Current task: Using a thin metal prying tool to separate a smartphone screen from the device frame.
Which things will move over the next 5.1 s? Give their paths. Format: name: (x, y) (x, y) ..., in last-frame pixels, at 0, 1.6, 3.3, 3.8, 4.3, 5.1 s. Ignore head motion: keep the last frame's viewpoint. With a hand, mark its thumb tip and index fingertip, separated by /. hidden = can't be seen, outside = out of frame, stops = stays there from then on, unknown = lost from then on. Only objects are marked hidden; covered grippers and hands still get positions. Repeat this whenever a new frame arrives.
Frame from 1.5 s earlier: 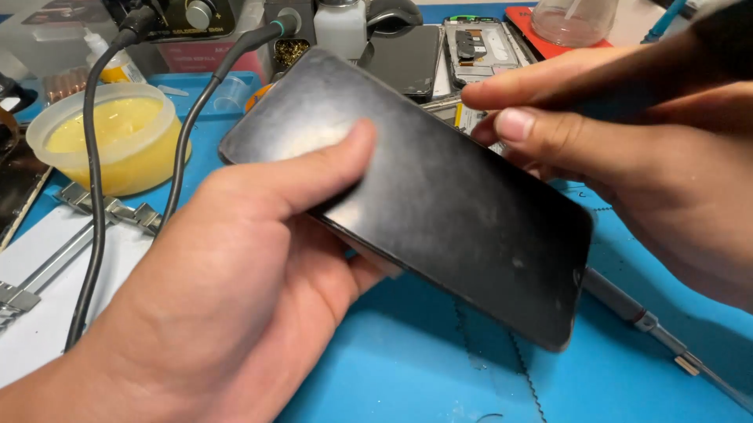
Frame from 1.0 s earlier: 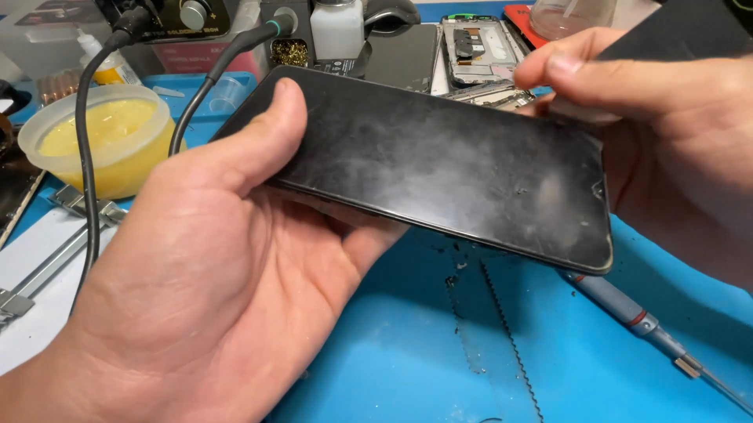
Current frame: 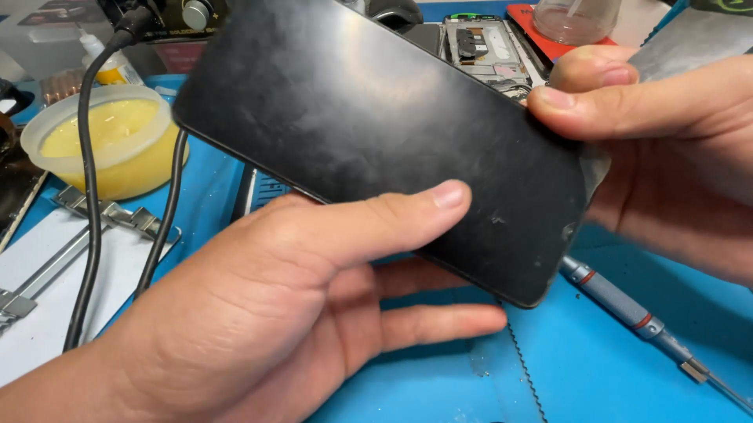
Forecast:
black smartphone screen: (394, 135) (360, 175) (383, 231) (390, 224) (419, 270) (421, 248)
thin metal prying tool: (688, 45) (638, 70) hidden hidden (559, 81) (598, 72)
left hand: (402, 153)/(455, 137) (446, 238)/(391, 245) (455, 289)/(474, 286) (456, 291)/(503, 273) (466, 215)/(499, 220) (473, 229)/(513, 206)
right hand: (537, 106)/(616, 87) (519, 145)/(511, 100) unknown

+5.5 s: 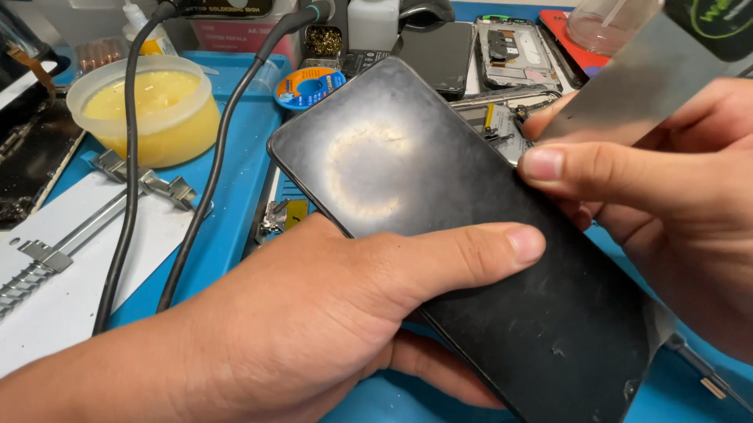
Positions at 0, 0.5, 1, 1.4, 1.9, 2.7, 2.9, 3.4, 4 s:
black smartphone screen: (465, 253) (468, 251) (451, 264) (440, 250) (422, 224) (394, 94) (467, 109) (500, 277) (448, 238)
thin metal prying tool: (647, 76) (642, 77) (672, 127) (664, 128) (701, 70) (679, 130) (699, 117) (717, 64) (694, 59)
left hand: (530, 241)/(560, 221) (531, 241)/(557, 222) (505, 206)/(543, 206) (489, 185)/(518, 198) (460, 139)/(482, 120) (379, 37)/(440, 81) (409, 51)/(455, 111) (548, 247)/(557, 248) (474, 195)/(442, 175)
right hand: (535, 157)/(535, 135) (531, 163)/(537, 133) (537, 212)/(553, 148) (528, 202)/(542, 151) (582, 127)/(626, 93) (602, 95)/(619, 107) (621, 80)/(601, 66) (582, 75)/(581, 100) (608, 47)/(577, 66)

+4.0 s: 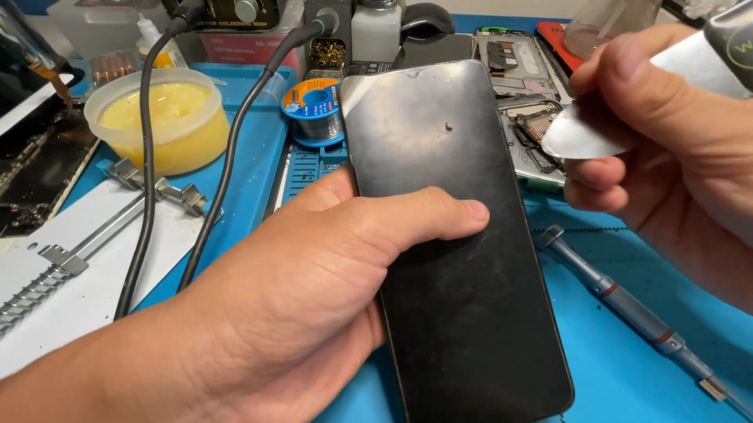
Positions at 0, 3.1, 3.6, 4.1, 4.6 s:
black smartphone screen: (453, 241) (490, 276) (479, 272) (477, 273) (464, 262)
thin metal prying tool: (682, 73) (680, 109) (670, 107) (672, 115) (656, 129)
left hand: (477, 200)/(447, 182) (524, 267)/(543, 228) (514, 211)/(546, 211) (502, 203)/(535, 215) (485, 177)/(536, 191)
right hand: (602, 61)/(573, 79) (553, 154)/(565, 123) (557, 145)/(537, 116) (553, 159)/(533, 126) (539, 180)/(517, 149)

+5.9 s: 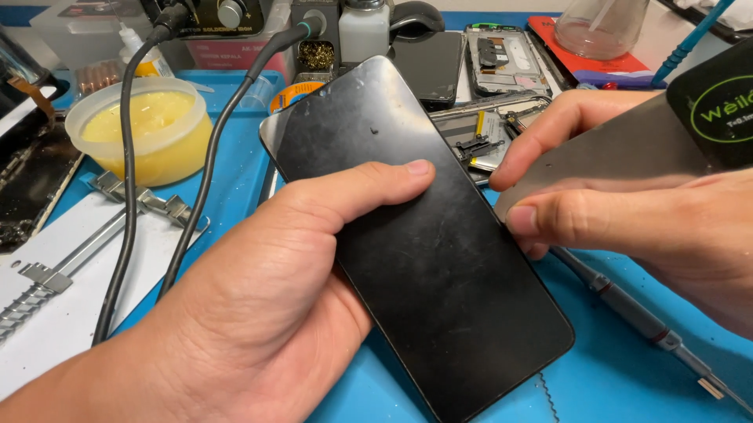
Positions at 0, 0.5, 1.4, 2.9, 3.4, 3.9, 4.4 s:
black smartphone screen: (414, 235) (412, 238) (409, 235) (403, 234) (390, 213) (381, 186) (375, 132)
thin metal prying tool: (641, 143) (634, 148) (640, 154) (638, 163) (638, 150) (648, 133) (667, 115)
left hand: (431, 169)/(462, 165) (421, 168)/(423, 160) (409, 160)/(417, 151) (399, 160)/(410, 145) (396, 151)/(409, 129) (392, 134)/(404, 122) (413, 112)/(439, 106)
right hand: (509, 217)/(501, 185) (516, 229)/(508, 204) (526, 242)/(517, 217) (534, 263)/(528, 246) (536, 238)/(519, 222) (524, 213)/(500, 192) (535, 192)/(517, 172)

